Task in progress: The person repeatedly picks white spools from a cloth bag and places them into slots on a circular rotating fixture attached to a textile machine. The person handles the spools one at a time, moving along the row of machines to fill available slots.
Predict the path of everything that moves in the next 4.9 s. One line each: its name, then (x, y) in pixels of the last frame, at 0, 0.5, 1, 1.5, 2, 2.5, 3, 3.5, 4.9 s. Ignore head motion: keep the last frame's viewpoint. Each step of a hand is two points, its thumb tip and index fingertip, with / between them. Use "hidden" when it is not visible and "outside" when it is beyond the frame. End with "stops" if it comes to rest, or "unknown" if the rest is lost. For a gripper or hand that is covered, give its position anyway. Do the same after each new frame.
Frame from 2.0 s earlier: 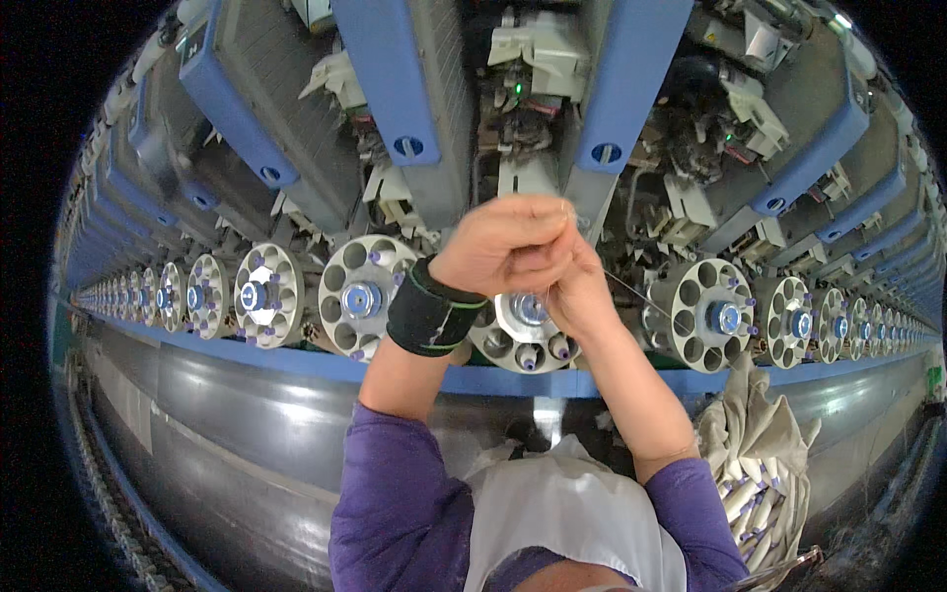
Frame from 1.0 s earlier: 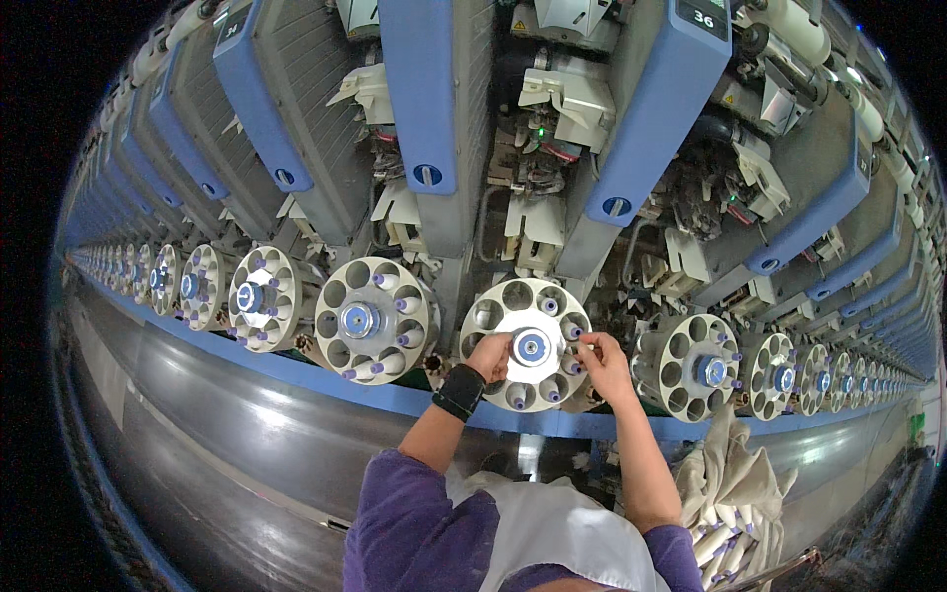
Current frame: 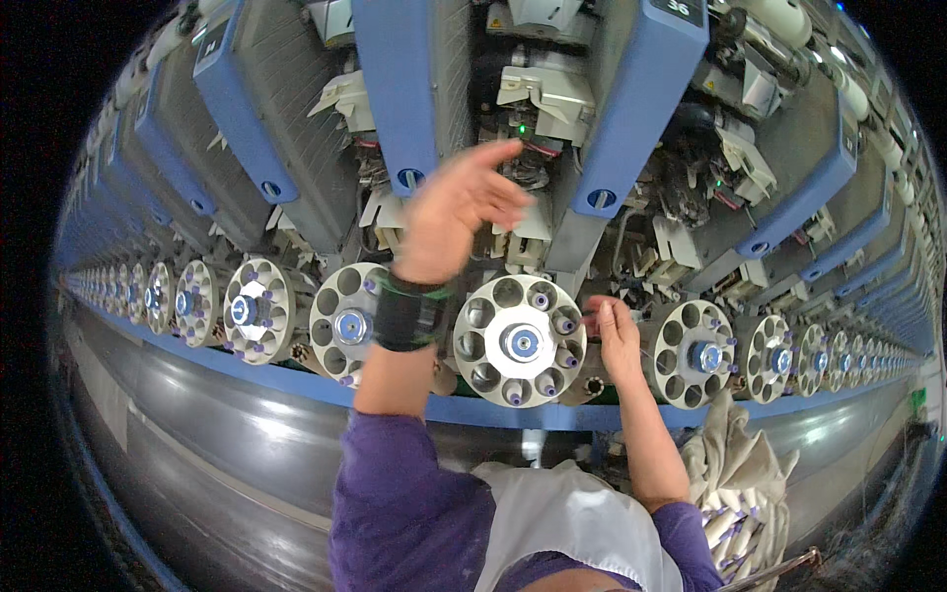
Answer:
cloth bag of spools: (735, 496) (735, 496) (788, 521) (786, 501) stops
white spool with purple tip: hidden hidden (730, 521) (751, 542) (819, 508) (753, 449) (710, 382) hidden (706, 380)
white spool with purple tip: hidden hidden hidden (713, 489) (801, 501) (739, 458) (685, 400) (694, 391) (679, 390)
white spool with purple tip: hidden hidden hidden (725, 484) (817, 495) (748, 461) (688, 414) (697, 395) (697, 379)
left hand: (471, 181)/(513, 165) (507, 297)/(503, 308) (704, 489)/(725, 473) (709, 506)/(713, 497) (821, 496)/(819, 494) (761, 449)/(762, 446) (707, 386)/(704, 382) (718, 380)/(717, 375) (707, 308)/(703, 304)
right hand: (605, 303)/(592, 301) (559, 383)/(560, 406) (723, 536)/(738, 537) (737, 564)/(736, 550) (803, 524)/(818, 509) (759, 455)/(759, 432) (711, 383)/(710, 383) (712, 369)/(704, 367) (729, 379)/(733, 377)

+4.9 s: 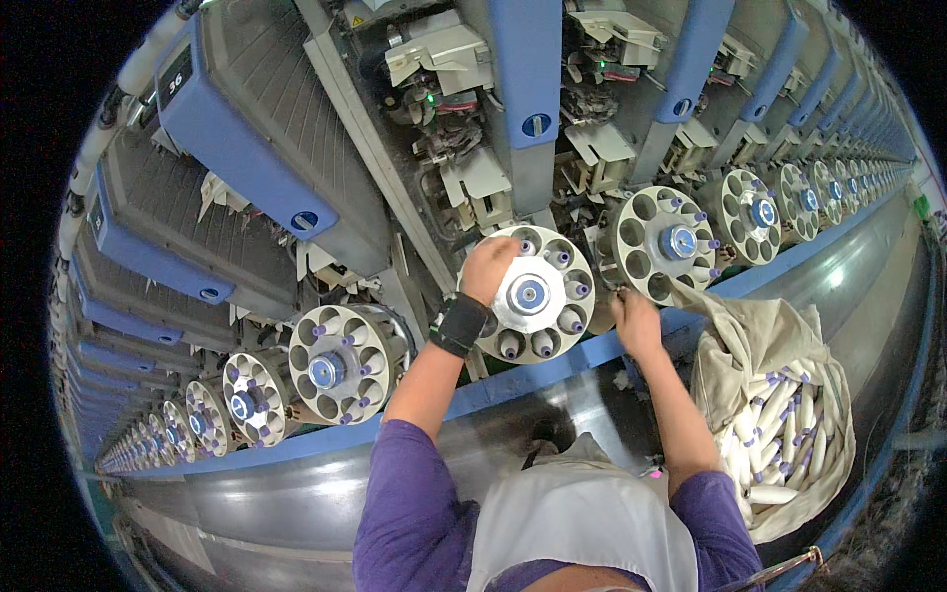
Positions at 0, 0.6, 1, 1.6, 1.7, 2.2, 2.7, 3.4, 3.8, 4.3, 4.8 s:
cloth bag of spools: (769, 414) (769, 414) (769, 414) (769, 414) (769, 414) (769, 414) (769, 414) (824, 370) (814, 371) (847, 334) (847, 334)
white spool with purple tip: (509, 345) (509, 345) (511, 340) (633, 338) (644, 335) (588, 364) hidden hidden hidden hidden hidden
left hand: (516, 243)/(518, 238) (502, 279)/(512, 287) (514, 339)/(512, 327) (578, 269)/(594, 288) (599, 266)/(609, 294) (510, 339)/(536, 360) (474, 324)/(478, 328) (800, 369)/(803, 356) (792, 342)/(801, 324) (801, 346)/(796, 338) (844, 340)/(844, 334)
right hand: (614, 302)/(624, 294) (610, 383)/(619, 373) (558, 413)/(561, 405) (633, 322)/(610, 348) (640, 316)/(621, 343) (609, 347)/(610, 340) (516, 308)/(521, 324) (829, 352)/(836, 342) (831, 342)/(831, 315) (824, 357)/(825, 346) (877, 352)/(874, 337)

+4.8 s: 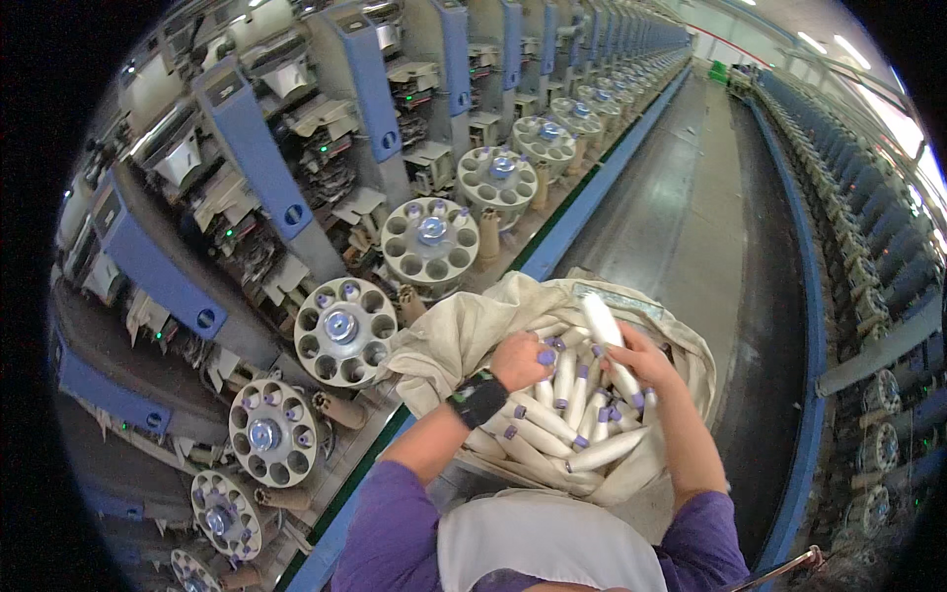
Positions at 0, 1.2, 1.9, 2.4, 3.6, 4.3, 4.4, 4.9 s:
white spool with purple tip: (610, 340) (278, 449) (314, 428) (287, 478) hidden hidden hidden hidden
white spool with purple tip: (550, 355) (283, 479) (336, 454) (308, 489) (275, 488) (272, 470) hidden hidden
white spool with purple tip: (543, 377) (279, 501) (340, 481) (314, 513) (288, 495) (274, 499) (261, 504) (275, 496)
left hand: (550, 370)/(549, 360) (251, 482)/(258, 478) (304, 475)/(304, 465) (276, 502)/(276, 495) (258, 499)/(257, 497) (237, 510)/(242, 497) (232, 519)/(238, 506) (249, 514)/(262, 506)
right hand: (612, 353)/(602, 329) (326, 421)/(341, 425) (337, 413)/(326, 410) (293, 478)/(286, 472) (256, 486)/(258, 484) (255, 454)/(260, 453) (272, 490)/(262, 482) (267, 481)/(274, 478)

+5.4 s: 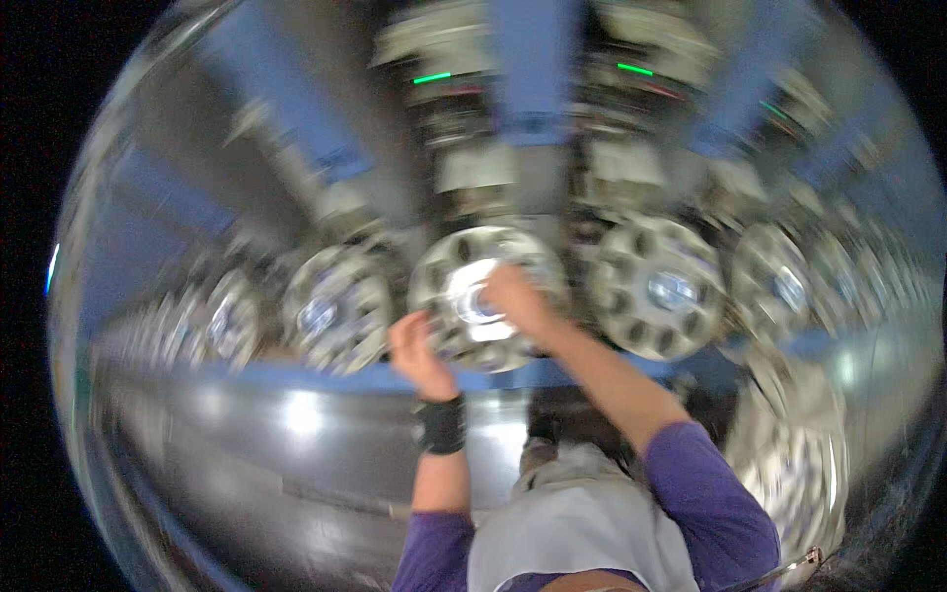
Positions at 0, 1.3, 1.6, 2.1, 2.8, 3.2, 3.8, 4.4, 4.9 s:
cloth bag of spools: (787, 451) (806, 482) (818, 468) stops
white spool with purple tip: hidden (798, 487) (798, 487) (834, 477) (834, 433) (769, 368) (719, 301) hidden hidden
white spool with purple tip: hidden (782, 475) (782, 475) (803, 482) (820, 439) (727, 381) (695, 323) (677, 282) (698, 300)
white spool with purple tip: hidden (798, 452) (798, 452) (811, 477) (818, 454) (723, 407) (692, 345) (679, 316) (694, 316)
left hand: (416, 327)/(421, 318) (810, 390)/(808, 393) (809, 417)/(810, 404) (821, 470)/(829, 454) (830, 428)/(833, 423) (727, 351)/(733, 345) (700, 296)/(698, 290) (669, 251)/(672, 249) (692, 277)/(692, 252)
right hand: (489, 306)/(487, 300) (852, 457)/(856, 455) (821, 480)/(825, 476) (830, 482)/(831, 471) (836, 439)/(832, 417) (750, 355)/(752, 351) (743, 282)/(727, 281) (691, 300)/(698, 280) (731, 283)/(721, 292)

